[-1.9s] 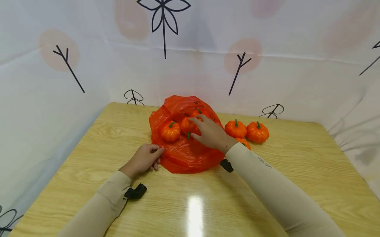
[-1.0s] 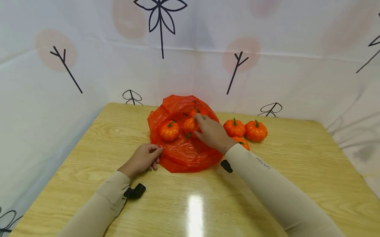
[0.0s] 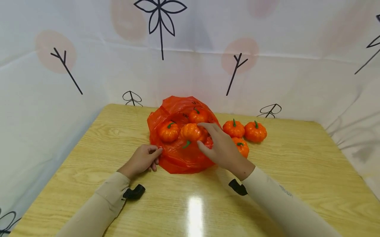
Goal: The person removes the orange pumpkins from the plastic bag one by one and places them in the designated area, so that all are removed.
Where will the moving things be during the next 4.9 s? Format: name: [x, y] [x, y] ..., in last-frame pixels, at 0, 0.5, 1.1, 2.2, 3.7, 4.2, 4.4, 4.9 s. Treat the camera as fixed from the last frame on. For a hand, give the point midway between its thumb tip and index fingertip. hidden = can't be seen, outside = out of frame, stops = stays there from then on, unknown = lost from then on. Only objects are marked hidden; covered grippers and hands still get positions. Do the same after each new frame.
small orange pumpkin: [192, 133] [199, 138] [204, 142] [213, 141] [211, 146] [209, 146] [209, 146] [206, 148]
right hand: [203, 134] [211, 140] [215, 145] [224, 141] [221, 145] [220, 146] [220, 147] [217, 148]

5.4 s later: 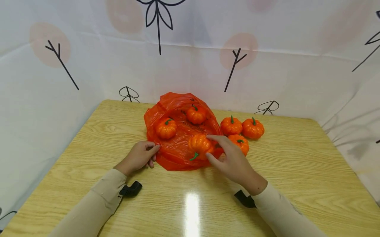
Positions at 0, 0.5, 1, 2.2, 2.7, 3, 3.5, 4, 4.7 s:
small orange pumpkin: [201, 145] [215, 132] [246, 118] [286, 127] [281, 136] [279, 137] stops
right hand: [212, 147] [230, 135] [261, 118] [302, 125] [299, 131] [298, 133] [295, 129] [267, 122] [228, 126]

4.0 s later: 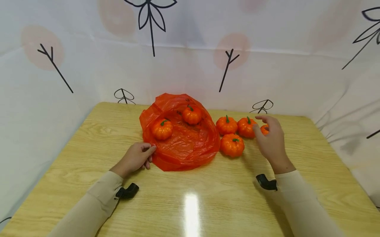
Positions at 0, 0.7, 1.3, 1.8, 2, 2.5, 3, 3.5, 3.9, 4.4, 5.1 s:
right hand: [261, 121] [222, 126] [205, 127] [194, 127] [190, 125] [180, 124] [176, 127] [172, 124] [166, 128] [168, 128] [169, 131]

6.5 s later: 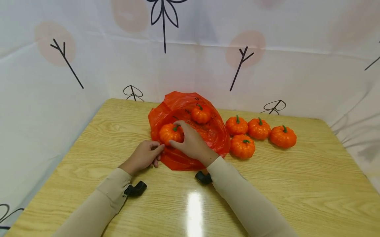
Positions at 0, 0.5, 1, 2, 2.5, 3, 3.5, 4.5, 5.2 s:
small orange pumpkin: [171, 135] [177, 134] [186, 135] [196, 137] [197, 138] [193, 145] [192, 148] [194, 140] [209, 126]
right hand: [176, 133] [182, 132] [192, 136] [203, 139] [204, 140] [200, 146] [198, 150] [201, 143] [218, 130]

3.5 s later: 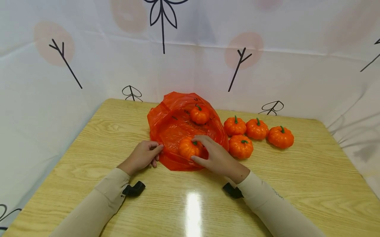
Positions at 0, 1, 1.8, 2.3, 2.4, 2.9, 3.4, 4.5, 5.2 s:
small orange pumpkin: [191, 148] [192, 140] [208, 126] [228, 130] [231, 131] [240, 131] [246, 130] [247, 132] [239, 138]
small orange pumpkin: [240, 147] [240, 147] [240, 147] [240, 147] [240, 147] [240, 147] [240, 147] [244, 152] [242, 161]
right hand: [196, 150] [199, 143] [217, 131] [237, 133] [239, 134] [250, 133] [254, 133] [253, 133] [245, 138]

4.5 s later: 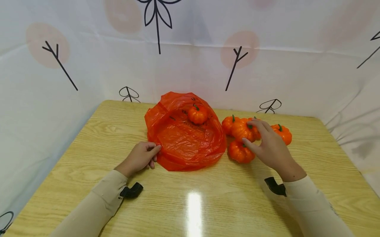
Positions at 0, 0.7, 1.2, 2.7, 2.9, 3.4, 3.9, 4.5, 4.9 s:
small orange pumpkin: [244, 131] [236, 137] [240, 138] [241, 143] stops
small orange pumpkin: [241, 151] [239, 160] [244, 167] [250, 169] stops
right hand: [251, 132] [242, 137] [245, 138] [245, 140] [245, 140] [245, 133] [232, 132] [227, 134] [225, 135]

